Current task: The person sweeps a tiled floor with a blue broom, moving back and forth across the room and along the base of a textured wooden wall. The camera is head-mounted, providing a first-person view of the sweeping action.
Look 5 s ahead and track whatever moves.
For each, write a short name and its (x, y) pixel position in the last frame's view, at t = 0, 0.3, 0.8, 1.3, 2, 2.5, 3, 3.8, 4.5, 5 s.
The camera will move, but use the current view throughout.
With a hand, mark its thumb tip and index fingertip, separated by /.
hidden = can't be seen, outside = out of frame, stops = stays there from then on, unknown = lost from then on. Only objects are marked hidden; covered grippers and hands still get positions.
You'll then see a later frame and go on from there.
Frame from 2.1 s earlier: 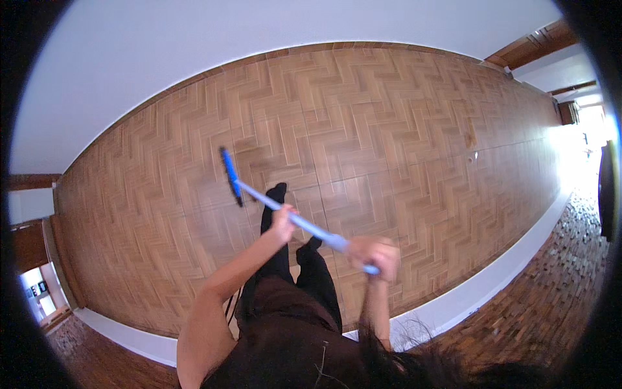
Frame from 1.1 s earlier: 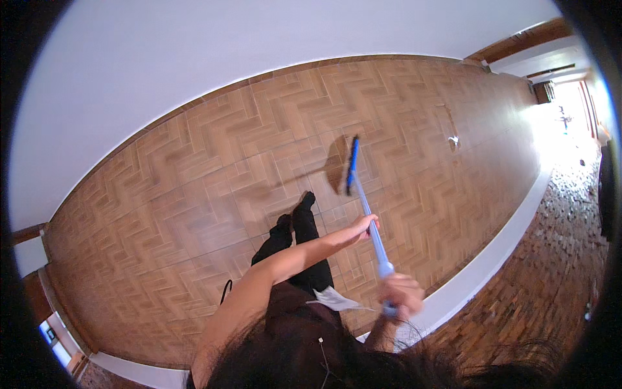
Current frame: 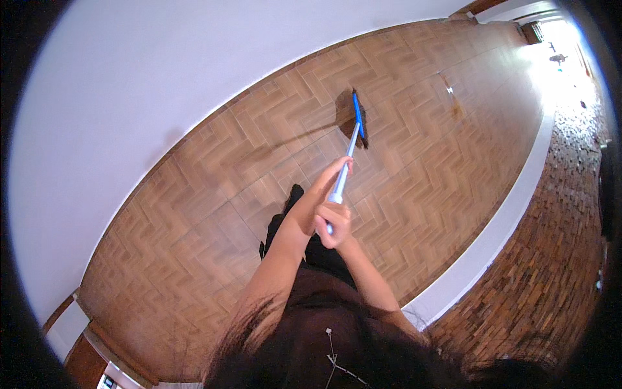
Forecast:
blue broom with black bristles: (351, 154) (335, 153) (248, 122) (372, 57) (337, 59) (412, 30) (465, 100) (426, 79) (435, 178) (461, 142)
left hand: (355, 161)/(353, 167) (346, 159)/(348, 166) (249, 143)/(250, 147) (363, 86)/(361, 91) (321, 95)/(321, 96) (395, 46)/(393, 48) (448, 137)/(448, 144) (405, 93)/(402, 95) (387, 198)/(383, 197) (432, 148)/(429, 148)
right hand: (318, 218)/(324, 223) (464, 251)/(436, 257) (295, 109)/(295, 135) (358, 69)/(363, 79) (414, 43)/(407, 58) (418, 38)/(422, 44) (555, 128)/(544, 133) (439, 95)/(429, 91) (506, 199)/(487, 192) (474, 182)/(466, 172)

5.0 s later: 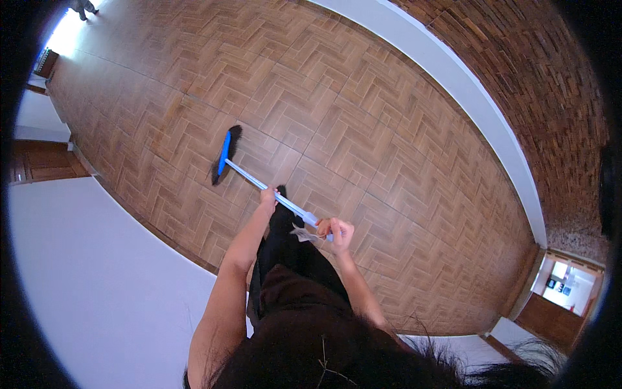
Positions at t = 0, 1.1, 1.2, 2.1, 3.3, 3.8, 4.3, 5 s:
blue broom with black bristles: (261, 187) (327, 75) (333, 73) (388, 36) outside outside outside outside
left hand: (276, 185)/(278, 188) (326, 98)/(328, 102) (329, 96)/(332, 99) (380, 57)/(381, 59) (370, 13)/(372, 16) (424, 4)/(426, 5) outside outside
right hand: (342, 222)/(333, 233) (420, 89)/(410, 100) (427, 89)/(417, 98) (456, 42)/(451, 48) outside outside outside outside

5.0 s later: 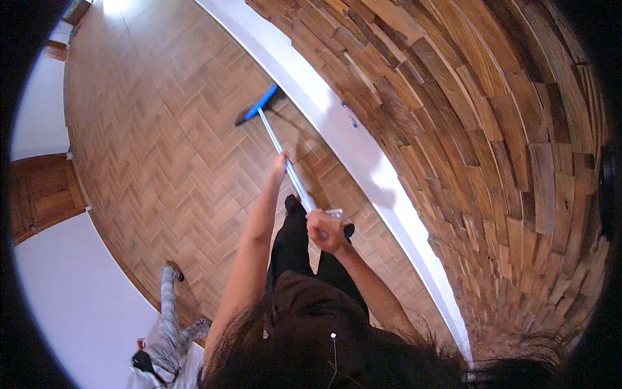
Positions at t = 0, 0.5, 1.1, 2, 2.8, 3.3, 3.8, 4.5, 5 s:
blue broom with black bristles: (280, 152) (305, 186) (256, 138) (250, 168) (189, 283) (172, 251) (142, 282) (118, 252) (106, 291)
left hand: (285, 150)/(289, 155) (332, 186)/(338, 194) (276, 133)/(280, 135) (275, 151)/(281, 149) (217, 248)/(217, 245) (200, 214)/(201, 216) (160, 247)/(162, 248) (138, 224)/(139, 226) (119, 261)/(118, 262)
right hand: (311, 225)/(315, 228) (388, 277)/(398, 269) (296, 197)/(301, 201) (256, 122)/(270, 130) (106, 250)/(138, 267) (152, 303)/(166, 294) (100, 320)/(117, 310) (104, 290)/(108, 283) (59, 302)/(70, 300)

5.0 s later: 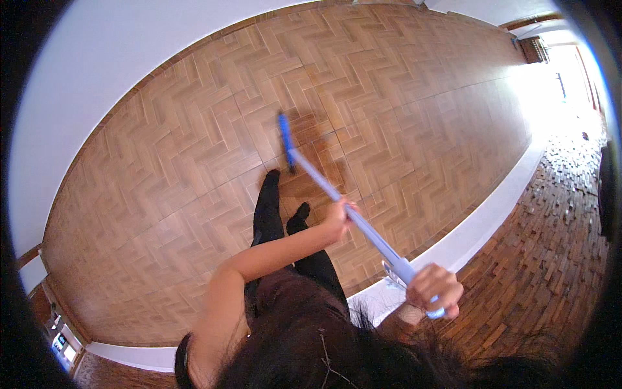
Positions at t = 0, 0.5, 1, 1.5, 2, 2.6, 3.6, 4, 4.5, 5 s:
blue broom with black bristles: (333, 194) (268, 145) (330, 98) (209, 97) (326, 35) outside outside outside outside outside
left hand: (344, 196)/(346, 201) (283, 161)/(280, 167) (345, 120)/(345, 126) (216, 117)/(223, 117) (341, 66)/(341, 69) (290, 19)/(290, 19) (358, 11)/(358, 13) (308, 8)/(308, 10) (368, 29)/(366, 30) (368, 7)/(367, 12)
right hand: (460, 311)/(427, 308) (316, 179)/(315, 200) (331, 153)/(333, 162) (263, 69)/(262, 94) (339, 11)/(339, 28) outside outside outside outside outside

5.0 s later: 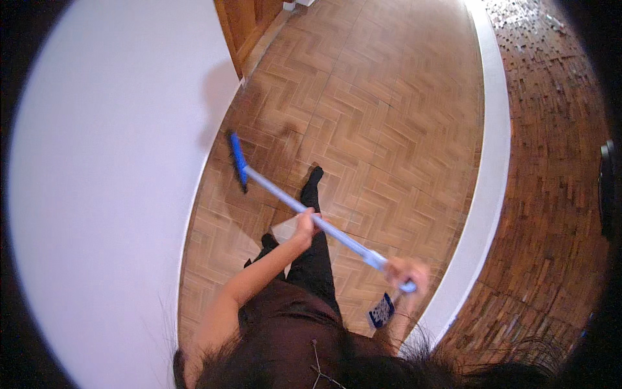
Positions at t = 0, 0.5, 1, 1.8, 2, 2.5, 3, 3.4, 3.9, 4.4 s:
blue broom with black bristles: (299, 208) (318, 120) (416, 67) (380, 56) (404, 63) (448, 175) (411, 157) (451, 171) (457, 241) (466, 191)
left hand: (308, 207)/(312, 212) (320, 142)/(321, 145) (402, 92)/(403, 98) (357, 80)/(357, 79) (382, 80)/(381, 77) (415, 207)/(413, 208) (381, 171)/(378, 172) (423, 184)/(421, 185) (429, 254)/(423, 257) (440, 194)/(439, 195)
right hand: (409, 277)/(394, 282) (405, 112)/(401, 128) (468, 79)/(461, 90) (410, 44)/(409, 52) (412, 56)/(413, 62) (533, 213)/(519, 208) (441, 186)/(427, 184) (475, 247)/(470, 240) (494, 274)/(483, 277) (484, 258)/(479, 251)

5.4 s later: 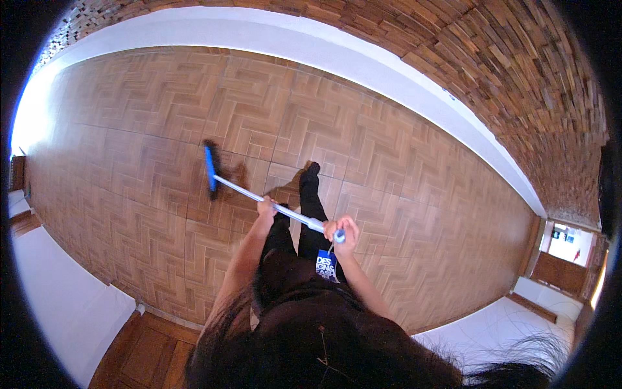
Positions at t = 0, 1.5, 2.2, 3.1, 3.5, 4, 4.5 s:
blue broom with black bristles: (260, 200) (324, 48) (260, 28) (206, 1) (153, 23) (172, 48) (128, 48)
left hand: (266, 196)/(267, 200) (328, 64)/(334, 69) (274, 47)/(277, 50) (224, 19)/(229, 19) (169, 36)/(173, 35) (200, 70)/(198, 66) (149, 58)/(151, 54)
right hand: (348, 222)/(339, 227) (435, 33)/(427, 41) outside outside outside outside/(147, 1) (109, 10)/(118, 6)

